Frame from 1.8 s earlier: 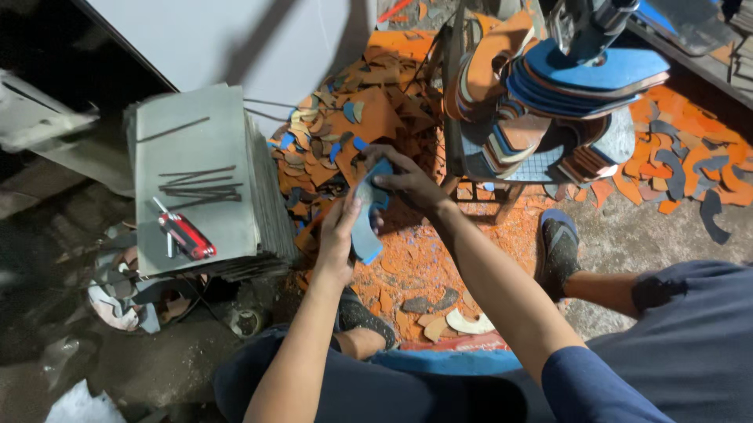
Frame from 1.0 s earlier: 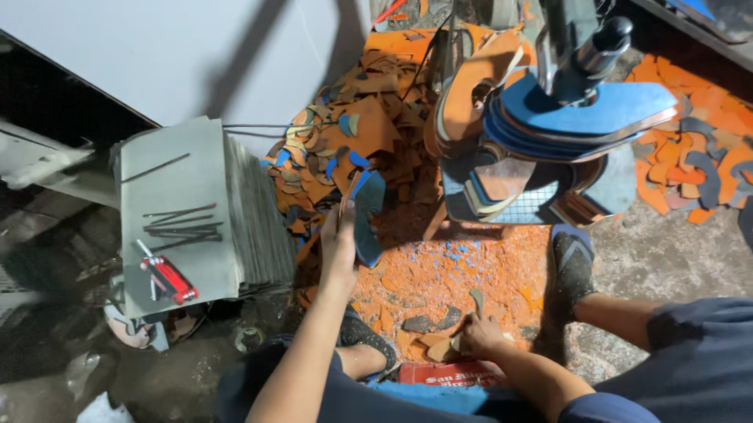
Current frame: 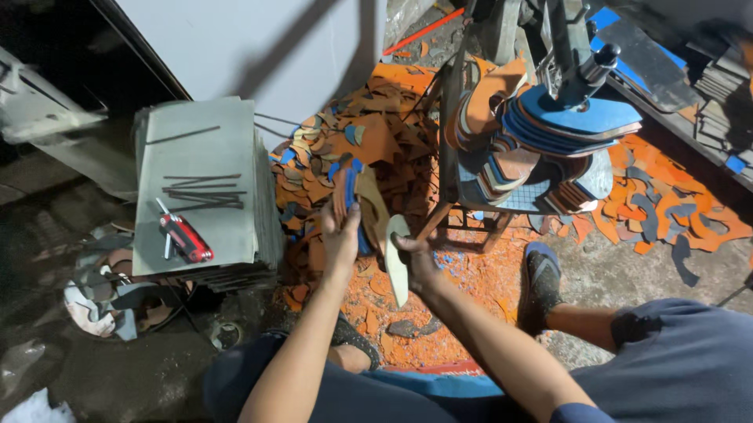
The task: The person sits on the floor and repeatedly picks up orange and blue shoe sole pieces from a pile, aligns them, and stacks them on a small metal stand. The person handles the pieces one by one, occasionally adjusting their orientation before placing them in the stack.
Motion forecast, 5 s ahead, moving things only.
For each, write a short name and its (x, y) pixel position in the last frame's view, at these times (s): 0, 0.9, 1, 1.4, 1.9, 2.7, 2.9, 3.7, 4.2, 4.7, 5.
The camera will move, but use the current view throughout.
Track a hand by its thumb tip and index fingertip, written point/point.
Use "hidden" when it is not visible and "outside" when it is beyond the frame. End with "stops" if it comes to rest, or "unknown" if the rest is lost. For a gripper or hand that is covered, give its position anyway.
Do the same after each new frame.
stack of orange and blue sole pieces: (349, 200) (344, 202) (331, 192) (332, 199) (346, 228) (350, 214) (349, 211) (343, 184) (369, 171) (372, 188) (373, 196)
cream curved sole piece: (397, 258) (409, 248) (419, 247) (381, 240) (373, 206) (355, 203) (352, 200) (355, 180) (382, 170) (387, 186) (390, 195)
tan curved sole piece: (373, 206) (377, 204) (397, 201) (347, 253) (350, 261) hidden hidden hidden hidden hidden hidden
dark gray and orange curved sole piece: (413, 329) (413, 329) (413, 329) (413, 329) (413, 329) (413, 329) (413, 329) (413, 329) (437, 317) (458, 307) (445, 272)
left hand: (355, 205)/(341, 193) (356, 202)/(342, 190) (343, 197)/(318, 177) (335, 212)/(329, 198) (360, 241)/(359, 211) (330, 200)/(345, 193) (323, 203)/(348, 193) (358, 200)/(352, 180) (380, 192)/(376, 183) (383, 201)/(378, 185) (386, 207)/(380, 193)
right hand: (398, 239)/(383, 239) (405, 235)/(400, 231) (409, 230)/(403, 237) (400, 250)/(386, 234) (377, 227)/(371, 209) (368, 224)/(349, 203) (381, 243)/(352, 204) (404, 301)/(406, 296) (406, 320)/(415, 310) (450, 318)/(463, 326) (435, 282)/(436, 272)

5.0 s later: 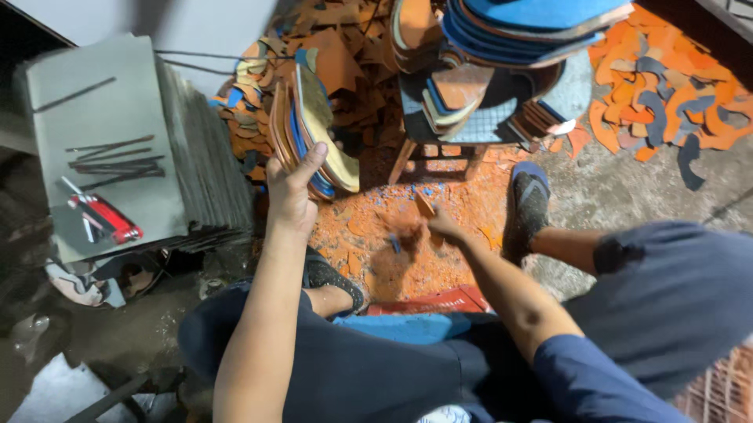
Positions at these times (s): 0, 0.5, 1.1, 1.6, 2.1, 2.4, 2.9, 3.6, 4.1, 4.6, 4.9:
stack of orange and blue sole pieces: (306, 135) (301, 134) (297, 118) outside outside outside outside outside outside outside outside
dark gray and orange curved sole piece: (425, 208) (341, 122) (297, 124) hidden outside outside outside outside outside outside outside
left hand: (322, 147)/(316, 129) (334, 155)/(322, 142) (319, 144)/(318, 131) (575, 92)/(585, 1) outside outside outside outside outside outside (511, 2)/outside
right hand: (420, 218)/(422, 207) (364, 141)/(361, 123) (319, 156)/(329, 98) (546, 94)/outside outside outside outside outside outside outside outside

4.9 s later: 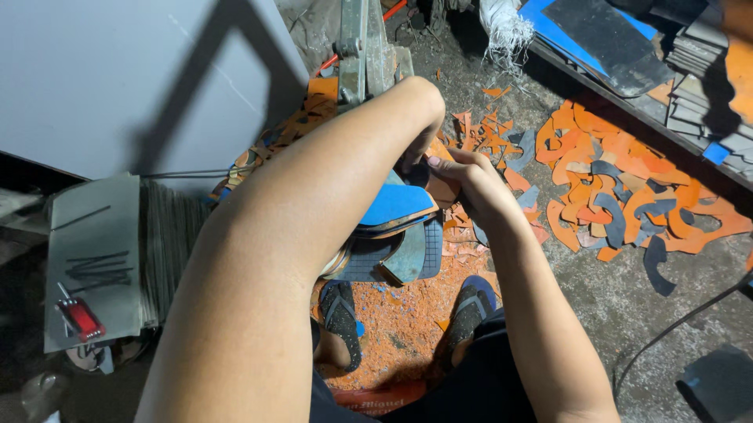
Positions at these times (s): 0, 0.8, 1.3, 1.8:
stack of orange and blue sole pieces: (438, 170) (418, 167) (402, 165) (402, 165)
dark gray and orange curved sole piece: (439, 170) (418, 165) (403, 161) (403, 161)
left hand: (401, 170)/(399, 155) (469, 170)/(477, 151) (559, 224)/(579, 197) (536, 215)/(538, 205)
right hand: (433, 159)/(430, 159) (429, 166)/(427, 161) (520, 171)/(517, 153) (588, 208)/(584, 209)

